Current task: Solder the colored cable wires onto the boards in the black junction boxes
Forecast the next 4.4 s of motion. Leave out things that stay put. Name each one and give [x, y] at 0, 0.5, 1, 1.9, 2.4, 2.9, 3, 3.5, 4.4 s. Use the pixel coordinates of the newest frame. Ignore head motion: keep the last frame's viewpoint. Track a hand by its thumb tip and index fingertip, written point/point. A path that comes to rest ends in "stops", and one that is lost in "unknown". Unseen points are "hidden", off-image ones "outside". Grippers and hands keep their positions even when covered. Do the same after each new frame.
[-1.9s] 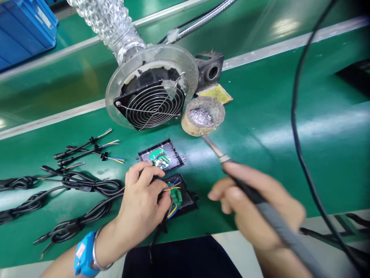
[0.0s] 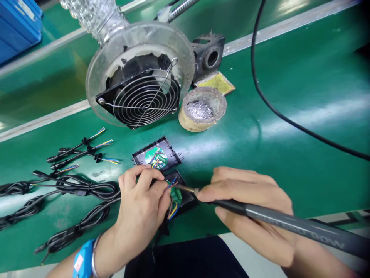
soldering iron: [254, 212] [280, 219] [241, 211] [215, 214] [214, 211] [213, 205] [211, 206] [280, 241] [253, 241]
black junction box with wired board: [179, 195] [180, 194] [178, 194] [177, 195] [179, 196] [177, 201] [177, 203] [180, 198] [181, 198]
left hand: [166, 186]/[168, 187] [166, 186]/[168, 187] [167, 185]/[168, 186] [166, 185]/[168, 186] [165, 193]/[179, 192] [170, 193]/[177, 194] [170, 193]/[177, 194] [168, 187]/[171, 192] [168, 186]/[172, 192]
right hand: [220, 205]/[199, 203] [244, 208]/[228, 207] [208, 196]/[207, 182] [192, 200]/[189, 192] [196, 196]/[189, 189] [190, 192]/[186, 187] [190, 195]/[184, 192] [235, 216]/[223, 200] [228, 225]/[208, 218]

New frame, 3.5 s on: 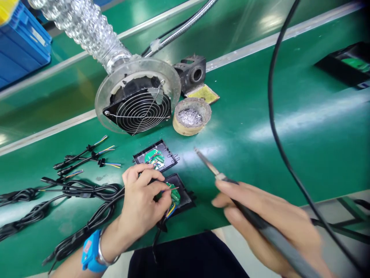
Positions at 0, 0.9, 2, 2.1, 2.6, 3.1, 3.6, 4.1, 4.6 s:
soldering iron: [254, 219] [237, 224] [258, 232] [259, 234] [254, 243] [214, 214] [244, 231] [243, 233] [273, 242]
black junction box with wired board: [177, 195] [176, 193] [180, 195] [181, 195] [182, 195] [185, 197] [182, 196] [183, 195] [181, 197]
right hand: [223, 205]/[209, 190] [217, 214]/[200, 208] [231, 217]/[222, 202] [233, 222]/[222, 208] [224, 222]/[209, 211] [198, 201]/[190, 190] [224, 224]/[207, 209] [224, 222]/[207, 211] [240, 228]/[225, 215]

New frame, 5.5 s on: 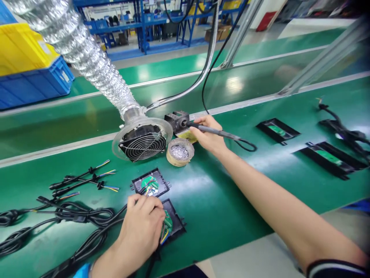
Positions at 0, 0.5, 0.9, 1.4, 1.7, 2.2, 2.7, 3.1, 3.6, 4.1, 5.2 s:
soldering iron: [213, 131] [195, 132] [221, 147] [226, 154] stops
soldering iron stand with yellow sponge: [179, 124] [176, 122] [195, 137] [201, 142] stops
black junction box with wired board: [169, 222] [166, 225] [158, 235] [129, 250] [129, 250] [152, 240] [162, 241] [161, 230] [160, 229] [142, 236] [141, 234]
bundled black cable: [78, 255] [78, 255] [78, 255] [63, 270] outside [301, 228] [233, 189] stops
left hand: [160, 213]/[165, 219] [161, 215]/[165, 219] [160, 225]/[163, 219] [65, 272]/[66, 252] outside [136, 256]/[147, 229] [165, 253]/[164, 213] [164, 251]/[168, 228] [162, 250]/[168, 229] [126, 247]/[134, 242] [127, 235]/[132, 227]
right hand: [191, 128]/[194, 124] [171, 134]/[181, 123] [193, 148]/[199, 135] [118, 251]/[115, 247] [58, 246]/[66, 239] [278, 221]/[270, 228] [185, 224]/[179, 221] [187, 229]/[176, 231] [182, 230]/[178, 234] [145, 247]/[144, 242] [144, 237]/[139, 230]

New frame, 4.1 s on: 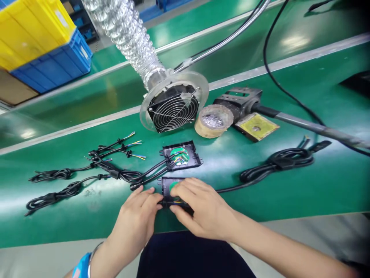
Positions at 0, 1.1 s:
left hand: [156, 202]/[163, 199] [155, 194]/[159, 189]
right hand: [174, 204]/[173, 200] [172, 197]/[166, 191]

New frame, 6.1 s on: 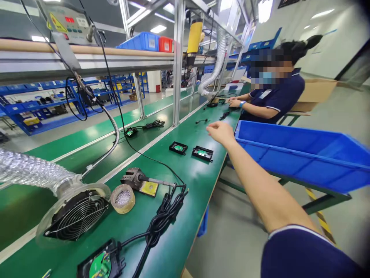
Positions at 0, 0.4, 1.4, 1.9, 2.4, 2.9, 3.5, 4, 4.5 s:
black junction box with wired board: [101, 264] [101, 264] [111, 269] [108, 263] [101, 267] outside outside [100, 277] outside
right hand: [207, 124]/[206, 127] [180, 258]/[168, 245] [125, 252]/[122, 257] [122, 262]/[124, 263] [124, 254]/[126, 254] outside outside outside/[108, 274] outside/[108, 269]

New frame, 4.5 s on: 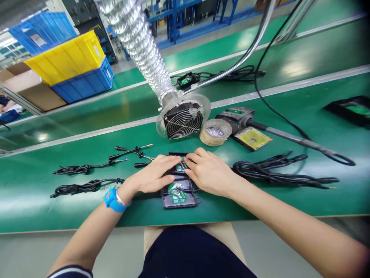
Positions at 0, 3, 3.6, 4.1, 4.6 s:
black junction box with bare board: [353, 111] [263, 137] [176, 165] [182, 170] [182, 170]
black junction box with bare board: hidden [251, 172] [200, 188] [196, 193] [196, 193]
short cable with colored wires: [130, 151] [130, 151] [130, 151] [125, 156] [158, 170]
left hand: [173, 181]/[181, 162] [171, 188]/[179, 181] [191, 179]/[185, 175] [160, 153]/[161, 152] [172, 162]/[167, 167]
right hand: [189, 170]/[188, 163] [276, 153]/[262, 152] [261, 153]/[267, 149] [245, 123]/[248, 118] unknown

